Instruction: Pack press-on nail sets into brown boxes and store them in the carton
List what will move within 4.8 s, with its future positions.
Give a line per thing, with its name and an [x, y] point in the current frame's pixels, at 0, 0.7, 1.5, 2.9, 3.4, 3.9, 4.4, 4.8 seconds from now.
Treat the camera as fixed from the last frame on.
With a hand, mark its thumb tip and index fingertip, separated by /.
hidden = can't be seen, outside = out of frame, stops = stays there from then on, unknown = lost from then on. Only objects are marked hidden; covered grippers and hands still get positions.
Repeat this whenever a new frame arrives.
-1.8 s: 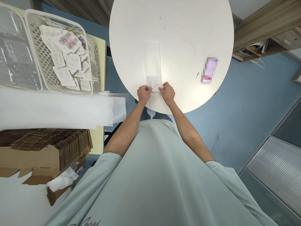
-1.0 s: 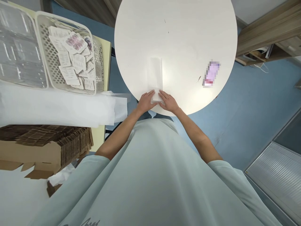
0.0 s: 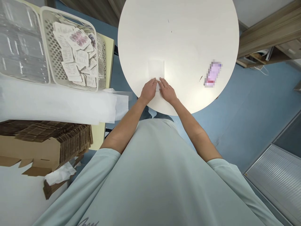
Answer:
white foam-wrapped nail set: [157, 77] [157, 89] [155, 87] [137, 81] stops
brown folding cardboard box: [27, 153] [27, 153] [27, 153] [27, 153] [27, 153] [27, 153] [13, 154] [16, 154]
left hand: [157, 87]/[159, 80] [155, 97]/[154, 94] [153, 90]/[146, 85] [134, 89]/[134, 84] [132, 111]/[131, 106] [101, 125]/[98, 119] [65, 147]/[62, 146] [61, 149]/[67, 142]
right hand: [159, 88]/[156, 81] [160, 97]/[160, 93] [156, 89]/[158, 88] [149, 87]/[151, 89] [161, 96]/[163, 97] [144, 106]/[147, 104] [78, 141]/[88, 132] [57, 153]/[66, 146]

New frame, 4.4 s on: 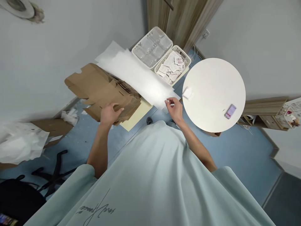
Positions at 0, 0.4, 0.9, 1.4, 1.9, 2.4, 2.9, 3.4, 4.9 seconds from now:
brown folding cardboard box: [96, 91] [98, 92] [99, 92] [91, 80] [182, 72] [214, 98] [206, 106] stops
left hand: [123, 107]/[119, 105] [120, 107]/[124, 105] [121, 106]/[125, 105] [99, 100]/[104, 92] [169, 101]/[179, 95] [200, 111]/[206, 112] [195, 116]/[198, 117] [187, 112]/[190, 109] [191, 105]/[191, 104]
right hand: [166, 100]/[166, 100] [140, 102]/[141, 103] [137, 108]/[132, 103] [136, 112]/[131, 105] [205, 93]/[205, 92] [221, 111]/[219, 114] [208, 119]/[208, 121] [206, 107]/[212, 105] [198, 117]/[207, 106]

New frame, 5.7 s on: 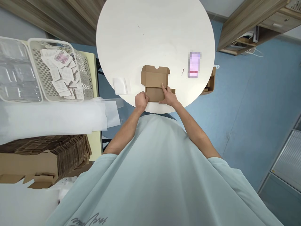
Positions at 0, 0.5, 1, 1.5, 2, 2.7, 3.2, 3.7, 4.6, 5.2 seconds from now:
white foam-wrapped nail set: [120, 86] [120, 86] [120, 86] [120, 86] [120, 86] [121, 85] [141, 94] [156, 94] stops
left hand: [145, 96]/[147, 97] [145, 97]/[147, 97] [145, 96]/[147, 97] [145, 97]/[147, 97] [145, 94]/[143, 94] [123, 89]/[116, 87] [138, 96]/[133, 98] [152, 95]/[152, 93] [151, 94]/[152, 94] [149, 76]/[143, 66]
right hand: [158, 103]/[161, 82] [175, 96]/[176, 95] [164, 95]/[165, 97] [168, 96]/[167, 99] [166, 95]/[168, 98] [166, 97]/[166, 101] [151, 97]/[152, 97] [160, 94]/[160, 97] [162, 93]/[162, 97] [165, 73]/[169, 69]

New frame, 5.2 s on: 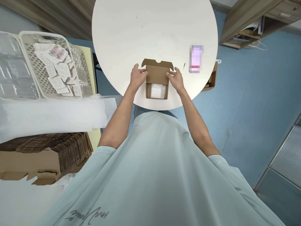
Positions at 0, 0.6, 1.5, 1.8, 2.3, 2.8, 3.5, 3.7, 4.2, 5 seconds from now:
brown folding cardboard box: [158, 80] [159, 82] [159, 86] [158, 86] [159, 86] [160, 85] [161, 89] [161, 88] [161, 88] [166, 98]
left hand: [148, 72]/[142, 61] [151, 84]/[149, 74] unknown
right hand: [165, 68]/[169, 64] [169, 85]/[169, 78] [167, 97]/[167, 97] [168, 96]/[168, 96] [167, 96]/[169, 94] [167, 95]/[169, 89] [172, 87]/[170, 84] [172, 86]/[170, 83] [173, 84]/[169, 82] [174, 100]/[174, 100]

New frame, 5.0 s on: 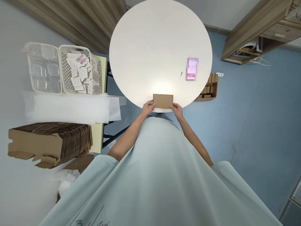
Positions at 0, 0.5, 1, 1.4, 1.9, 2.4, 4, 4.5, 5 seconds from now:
brown folding cardboard box: [163, 101] [168, 106] [190, 122] [215, 115] [229, 107] [232, 90] hidden [220, 77] [220, 77]
left hand: [156, 104]/[154, 100] [161, 110]/[157, 105] [182, 126]/[177, 119] [207, 118]/[200, 113] [222, 109]/[217, 106] [230, 92]/[223, 89] unknown
right hand: [170, 103]/[171, 104] [177, 112]/[179, 109] [201, 131]/[201, 125] [228, 123]/[224, 121] [247, 109]/[240, 107] [238, 94]/[238, 93] unknown

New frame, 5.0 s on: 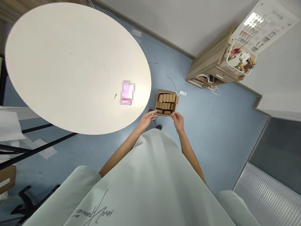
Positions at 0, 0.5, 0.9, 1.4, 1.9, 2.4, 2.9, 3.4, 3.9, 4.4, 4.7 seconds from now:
left hand: [155, 113]/[158, 111] [136, 140]/[140, 136] [114, 152]/[120, 145] [26, 170]/[44, 158] outside outside outside outside outside outside outside
right hand: [172, 112]/[172, 114] [162, 130]/[162, 129] [149, 145]/[151, 142] [88, 159]/[101, 149] [23, 153]/[46, 143] outside outside outside outside outside outside

